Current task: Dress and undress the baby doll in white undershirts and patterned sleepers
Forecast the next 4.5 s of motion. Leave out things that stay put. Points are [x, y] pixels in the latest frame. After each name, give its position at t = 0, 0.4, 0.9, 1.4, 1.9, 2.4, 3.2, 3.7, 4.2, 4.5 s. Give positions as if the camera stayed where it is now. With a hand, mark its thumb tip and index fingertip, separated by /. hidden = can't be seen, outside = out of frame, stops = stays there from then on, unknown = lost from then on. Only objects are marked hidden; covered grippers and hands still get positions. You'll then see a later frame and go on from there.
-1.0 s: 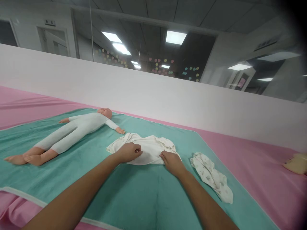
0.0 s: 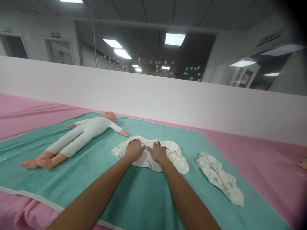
white patterned baby shirt: [150, 154] [150, 151] [151, 150] [152, 151] [153, 150] stops
left hand: [145, 146]/[141, 143] [145, 143]/[142, 134] [145, 141]/[143, 138] [153, 140]/[149, 133] [151, 138]/[147, 132] [151, 139]/[148, 135] [151, 143]/[147, 138] [153, 149]/[147, 141] [148, 153]/[150, 146] [147, 167]/[155, 160]
right hand: [148, 147]/[155, 143] [152, 144]/[160, 137] [155, 143]/[162, 137] [156, 142]/[163, 137] [160, 141]/[164, 137] [159, 141]/[163, 138] [161, 145]/[162, 142] [153, 147]/[160, 143] [150, 161]/[152, 151] [157, 170]/[153, 163]

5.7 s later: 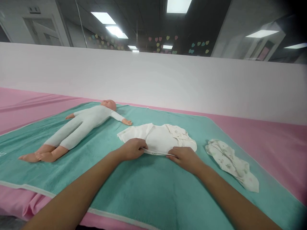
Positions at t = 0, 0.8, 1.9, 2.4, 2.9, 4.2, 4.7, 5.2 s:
left hand: [141, 149]/[146, 152] [147, 152]/[146, 157] [158, 155]/[161, 145] [159, 155]/[160, 145] [157, 133]/[153, 128] [155, 131]/[152, 126] [155, 130]/[152, 125] [154, 129]/[151, 122]
right hand: [169, 155]/[170, 157] [169, 155]/[177, 163] [159, 157]/[158, 144] [158, 157]/[159, 145] [158, 157]/[159, 145] [158, 131]/[164, 127] [158, 130]/[165, 126] [159, 130]/[167, 124]

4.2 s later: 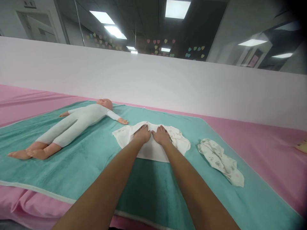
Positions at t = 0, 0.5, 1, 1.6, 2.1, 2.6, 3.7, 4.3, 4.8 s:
right hand: [153, 130]/[159, 127] [153, 130]/[160, 125] [154, 129]/[162, 124] [156, 129]/[165, 122] [156, 129]/[164, 124] [156, 129]/[164, 125] [156, 134]/[163, 130] [164, 158]/[161, 149] [187, 141]/[189, 143]

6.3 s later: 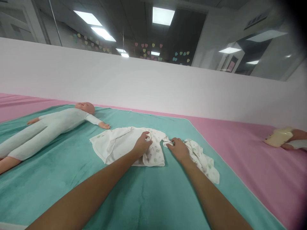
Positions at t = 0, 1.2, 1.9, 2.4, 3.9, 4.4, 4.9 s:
right hand: [168, 143]/[171, 142] [181, 136]/[178, 136] [177, 138]/[178, 135] [182, 135]/[182, 132] [161, 142]/[159, 136] [172, 137]/[175, 133] [162, 137]/[164, 133]

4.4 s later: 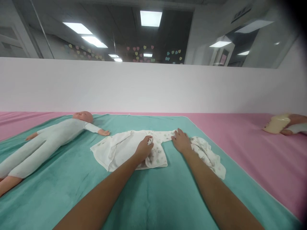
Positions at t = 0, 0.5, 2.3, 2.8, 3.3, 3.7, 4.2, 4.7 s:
left hand: [152, 143]/[152, 138] [151, 144]/[151, 137] [100, 147]/[98, 141] [94, 143]/[95, 140] [99, 141]/[102, 135] [96, 146]/[97, 144] [109, 150]/[109, 155] [111, 171]/[114, 165]
right hand: [172, 136]/[174, 132] [161, 138]/[164, 134] [123, 143]/[124, 138] unknown

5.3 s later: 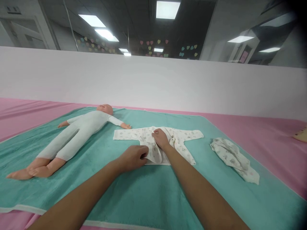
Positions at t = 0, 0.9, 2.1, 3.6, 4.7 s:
left hand: [144, 159]/[143, 159] [139, 142]/[142, 141] [131, 136]/[130, 139] [146, 157]/[154, 148] [152, 169]/[152, 165]
right hand: [154, 134]/[154, 133] [156, 137]/[154, 129] [153, 135]/[148, 132] [160, 159]/[154, 152] [157, 140]/[160, 138]

